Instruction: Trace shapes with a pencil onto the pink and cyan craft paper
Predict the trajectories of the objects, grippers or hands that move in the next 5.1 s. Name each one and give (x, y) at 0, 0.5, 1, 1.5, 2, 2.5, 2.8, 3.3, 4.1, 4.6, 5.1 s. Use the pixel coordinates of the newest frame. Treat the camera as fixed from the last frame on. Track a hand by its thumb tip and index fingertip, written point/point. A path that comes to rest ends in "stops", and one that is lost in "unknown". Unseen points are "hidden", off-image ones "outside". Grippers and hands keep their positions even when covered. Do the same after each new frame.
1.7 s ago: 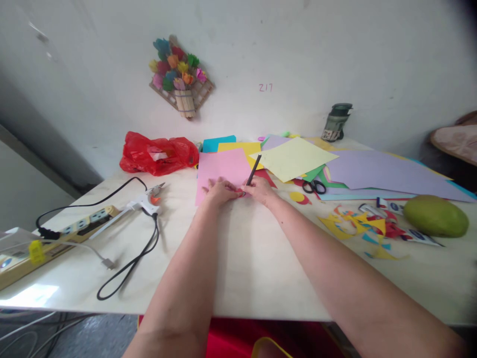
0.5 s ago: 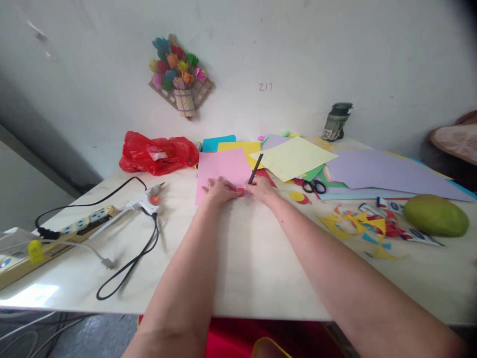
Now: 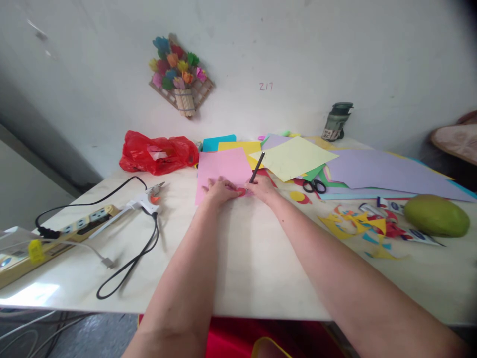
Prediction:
black pencil: (257, 168) (258, 168) (263, 166) (256, 166) (249, 172) stops
right hand: (246, 185)/(246, 187) (247, 183)/(247, 184) (245, 178)/(247, 182) (239, 182)/(241, 184) (234, 187)/(236, 187) stops

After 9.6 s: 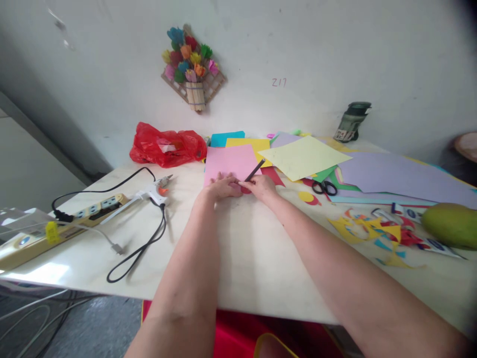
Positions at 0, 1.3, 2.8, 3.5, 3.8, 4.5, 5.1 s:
black pencil: (254, 172) (254, 169) (270, 155) (253, 165) stops
right hand: (240, 183)/(244, 182) (240, 184)/(243, 184) (251, 166)/(250, 172) (239, 179)/(243, 180) stops

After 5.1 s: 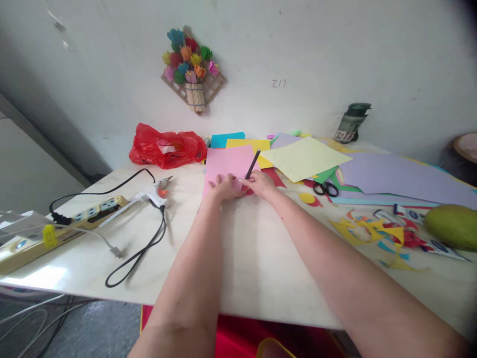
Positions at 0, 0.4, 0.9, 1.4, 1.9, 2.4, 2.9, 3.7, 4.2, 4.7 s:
black pencil: (253, 165) (254, 166) (255, 166) (256, 166) (257, 166) (259, 165) (261, 164) (269, 163) stops
red paper circle: (248, 191) (248, 191) (248, 191) (248, 191) (247, 191) (247, 190) (247, 190) (246, 189) (233, 188) (234, 192)
left hand: (246, 194)/(235, 180) (247, 194)/(235, 180) (248, 193)/(235, 179) (247, 193)/(235, 180) (247, 193)/(235, 179) (248, 193)/(235, 179) (247, 193)/(235, 179) (248, 189)/(238, 189) (236, 186)/(226, 185) (237, 190)/(225, 190)
right hand: (239, 180)/(243, 180) (240, 179)/(244, 181) (241, 178)/(246, 182) (243, 178)/(246, 181) (246, 179)/(247, 181) (248, 179)/(248, 180) (250, 179)/(250, 180) (253, 172)/(253, 176) stops

